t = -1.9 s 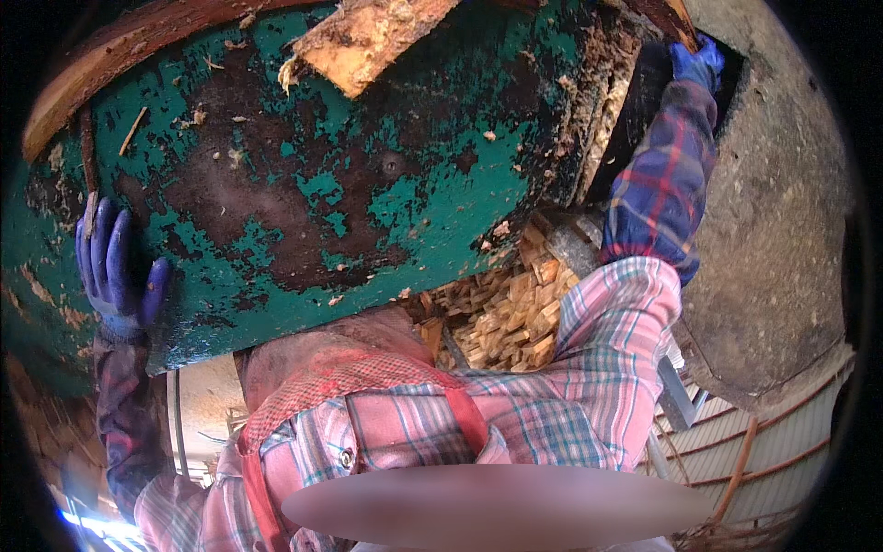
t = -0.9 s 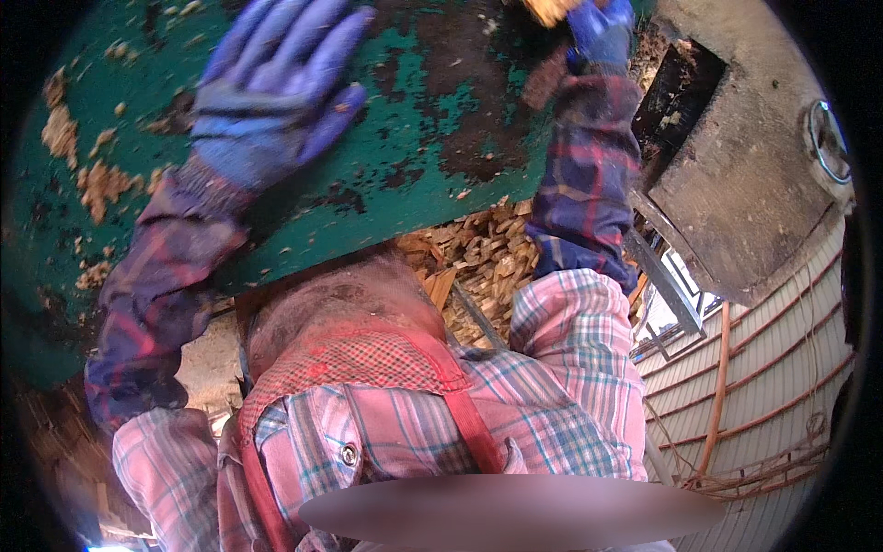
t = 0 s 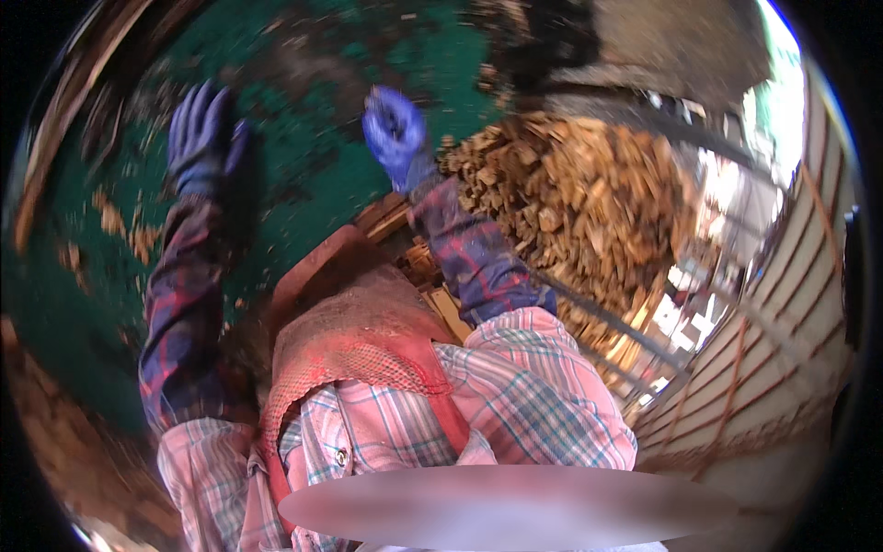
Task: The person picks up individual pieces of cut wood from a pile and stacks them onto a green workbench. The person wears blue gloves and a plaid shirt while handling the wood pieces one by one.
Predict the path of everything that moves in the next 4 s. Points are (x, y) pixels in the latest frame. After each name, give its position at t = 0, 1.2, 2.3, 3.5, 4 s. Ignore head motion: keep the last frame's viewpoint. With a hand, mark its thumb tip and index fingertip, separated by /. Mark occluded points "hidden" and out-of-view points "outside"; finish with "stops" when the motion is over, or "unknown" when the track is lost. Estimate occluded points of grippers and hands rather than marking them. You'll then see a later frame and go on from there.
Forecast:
bunch of pale boards: hidden (731, 189) (729, 217) (755, 303) hidden
left hand: (253, 116)/(236, 81) (586, 166)/(584, 141) (746, 246)/(730, 257) (757, 284)/(758, 284) (754, 277)/(752, 283)
right hand: (371, 122)/(377, 92) (699, 202)/(709, 186) (705, 243)/(705, 237) (768, 328)/(769, 317) (771, 344)/(777, 343)

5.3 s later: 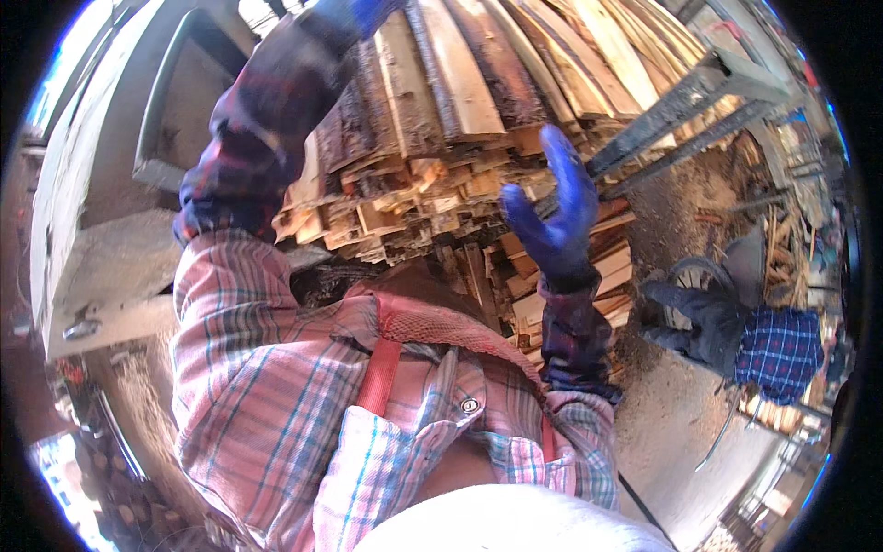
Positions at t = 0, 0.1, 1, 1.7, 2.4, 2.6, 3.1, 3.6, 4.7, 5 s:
pale bark-edged board: (458, 72) (458, 72) (422, 60) (650, 46) hidden hidden hidden hidden hidden hidden
bunch of bark-covered slabs: (373, 103) (373, 103) (373, 103) (373, 103) (373, 103) (373, 103) (298, 155) (314, 198) (384, 257) (382, 246)
left hand: outside (335, 3)/outside (419, 37)/(446, 43) outside/(665, 9) (256, 253)/(292, 233) (276, 202)/(324, 197) (290, 188)/(334, 162) (343, 224)/(368, 206) (314, 283)/(358, 268) (311, 255)/(331, 233)
right hand: (520, 189)/(546, 139) (456, 185)/(475, 113) (493, 133)/(474, 73) (542, 183)/(553, 133) (398, 135)/(330, 121) (405, 140)/(339, 120) (391, 152)/(338, 152) (412, 187)/(352, 184) (500, 177)/(467, 170) (477, 165)/(448, 143)

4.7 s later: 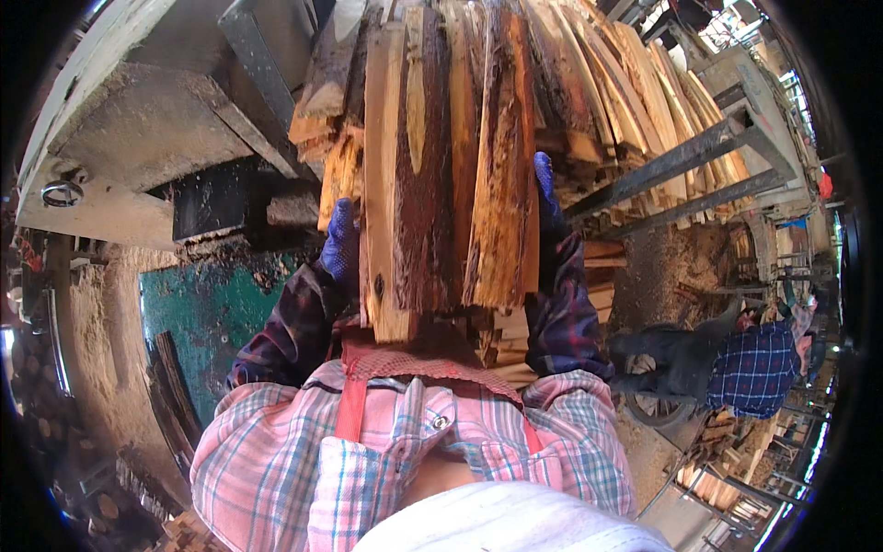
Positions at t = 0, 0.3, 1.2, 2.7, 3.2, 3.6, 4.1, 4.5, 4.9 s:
bunch of bark-covered slabs: (444, 166) (446, 156) (474, 147) (703, 60) (711, 81) (711, 81) hidden hidden hidden
short tapered wood slabs: (328, 76) (328, 76) (328, 76) (328, 76) (328, 76) (328, 76) (328, 76) (328, 76) (359, 58)
left hand: (340, 201)/(387, 203) (345, 178)/(370, 167) (401, 132)/(440, 131) (723, 131)/(731, 121) (661, 91)/(693, 94) (685, 123)/(692, 128) (535, 227)/(542, 220) (312, 341)/(314, 328) (300, 352)/(308, 331)
right hand: (538, 158)/(506, 152) (526, 139)/(501, 122) (543, 197)/(526, 174) (782, 113)/(782, 104) (754, 134)/(754, 110) (756, 137)/(758, 127) (688, 243)/(710, 217) (380, 107)/(406, 25) (334, 105)/(322, 95)

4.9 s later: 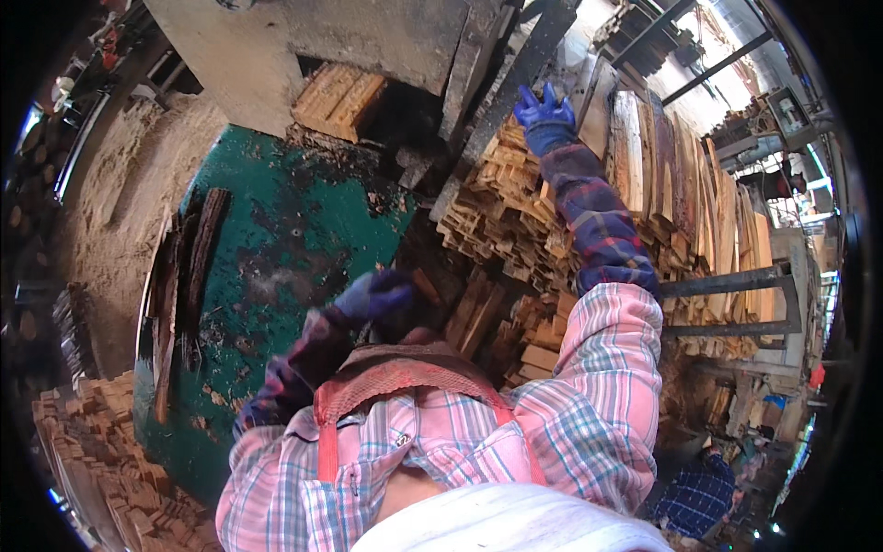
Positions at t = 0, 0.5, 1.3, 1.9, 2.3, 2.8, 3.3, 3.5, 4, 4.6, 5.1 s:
short tapered wood slabs: (559, 90) (595, 134) (569, 107) hidden hidden hidden hidden hidden hidden hidden hidden
bundle of sawn boards: (338, 99) (338, 99) (338, 99) (332, 113) (318, 134) (301, 190) (251, 361) (258, 360) (271, 355) outside hidden
dark bark slab: hidden hidden hidden hidden (366, 157) (364, 191) (315, 292) (249, 233) (176, 205) stops
left hand: (418, 294)/(427, 280) (601, 124)/(610, 125) (434, 231)/(434, 218) (313, 155)/(276, 127) (279, 148)/(275, 165) (261, 244)/(267, 248) (284, 403)/(286, 396) (270, 393)/(272, 386) (258, 373)/(248, 361) outside (152, 426)/(140, 416)
right hand: (529, 112)/(524, 98) (626, 232)/(627, 224) (462, 240)/(464, 220) (335, 156)/(349, 172) (327, 163)/(344, 173) (317, 259)/(329, 245) (306, 382)/(310, 360) (241, 329)/(241, 305) (271, 329)/(268, 342) outside (201, 410)/(204, 409)

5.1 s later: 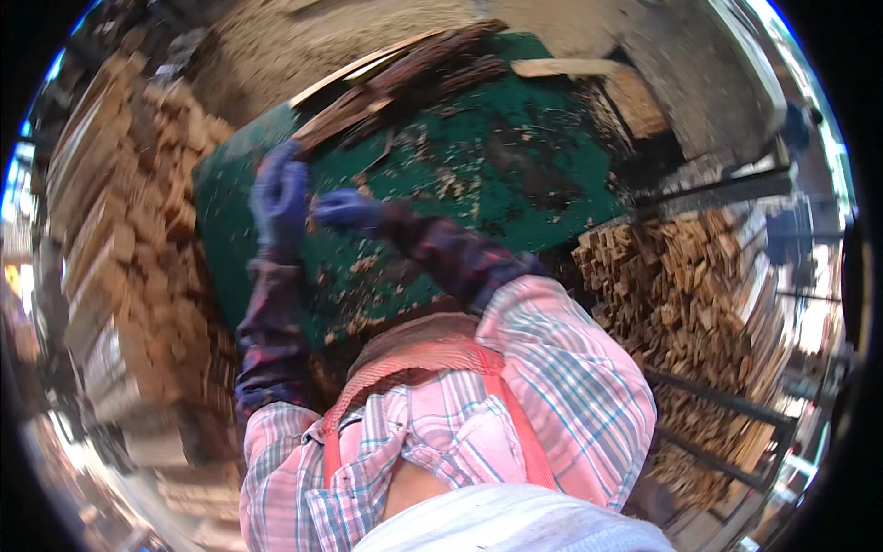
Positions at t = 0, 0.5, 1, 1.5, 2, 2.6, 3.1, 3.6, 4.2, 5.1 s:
thin pale wood strip: (566, 66) (566, 66) (494, 90) (408, 130) (365, 161) stops
curved reddish-brown slab: hidden hidden (569, 79) (493, 85) (430, 86) stops
thin pinkish wood strip: hidden hidden (633, 148) (634, 155) (582, 175) (503, 147) (435, 130) stops
bundle of sawn boards: (635, 103) (635, 103) (635, 103) (635, 103) (635, 103) (622, 123) (600, 131) (600, 131) (600, 131) (589, 180)
narrow brown edge slab: hidden hidden hidden hidden hidden (585, 99) (520, 126) hidden hidden hidden
pale narrow plank: hidden hidden hidden hidden hidden (620, 158) (591, 198) (521, 280) (509, 453) hidden
left hand: (295, 167)/(291, 147) (599, 104)/(590, 105) (585, 77)/(575, 74) (426, 97)/(410, 95) (550, 192)/(548, 164) (562, 96)/(549, 96) (477, 159)/(472, 152) (469, 370)/(481, 328) (491, 323)/(498, 308) (541, 176)/(530, 176)
right hand: (329, 216)/(326, 220) (605, 214)/(595, 214) (608, 207)/(599, 205) (625, 158)/(615, 161) (484, 215)/(481, 215) (605, 147)/(602, 159) (571, 216)/(559, 210) (486, 346)/(475, 332) (511, 430)/(507, 424) (604, 180)/(580, 177)

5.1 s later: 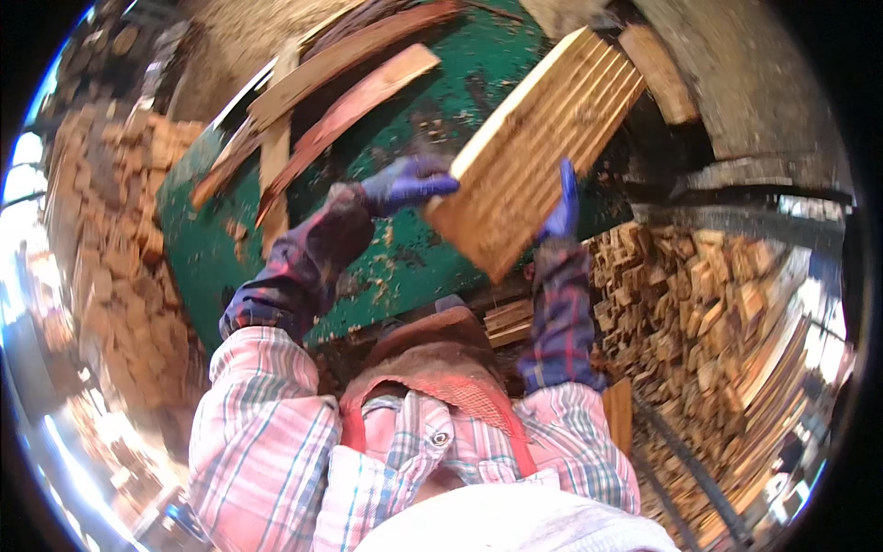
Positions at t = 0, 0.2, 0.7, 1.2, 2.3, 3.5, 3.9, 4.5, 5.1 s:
bundle of sawn boards: (541, 152) (419, 202) (92, 422) hidden hidden hidden hidden hidden hidden
bundle of sawn boards: (660, 72) (660, 72) (660, 72) (660, 72) (638, 83) (601, 99) (601, 99) (598, 142) (105, 349)
bark-edged wood strip: hidden hidden hidden hidden (587, 32) (390, 147) (346, 42) stops
brown edge slab: hidden hidden hidden hidden (650, 130) (771, 392) hidden hidden hidden
left hand: (457, 162)/(456, 154) (382, 223)/(376, 186) (120, 419)/(103, 418) (34, 268)/(27, 241) (542, 23)/(544, 33) (332, 239)/(329, 215) (294, 112)/(277, 76) (511, 165)/(511, 144) (176, 372)/(140, 346)
right hand: (564, 151)/(538, 141) (453, 210)/(421, 201) (74, 376)/(63, 358) (149, 288)/(134, 251) (635, 136)/(623, 136) (690, 405)/(696, 394) (671, 200)/(658, 193) (634, 165)/(608, 147) (188, 264)/(171, 248)

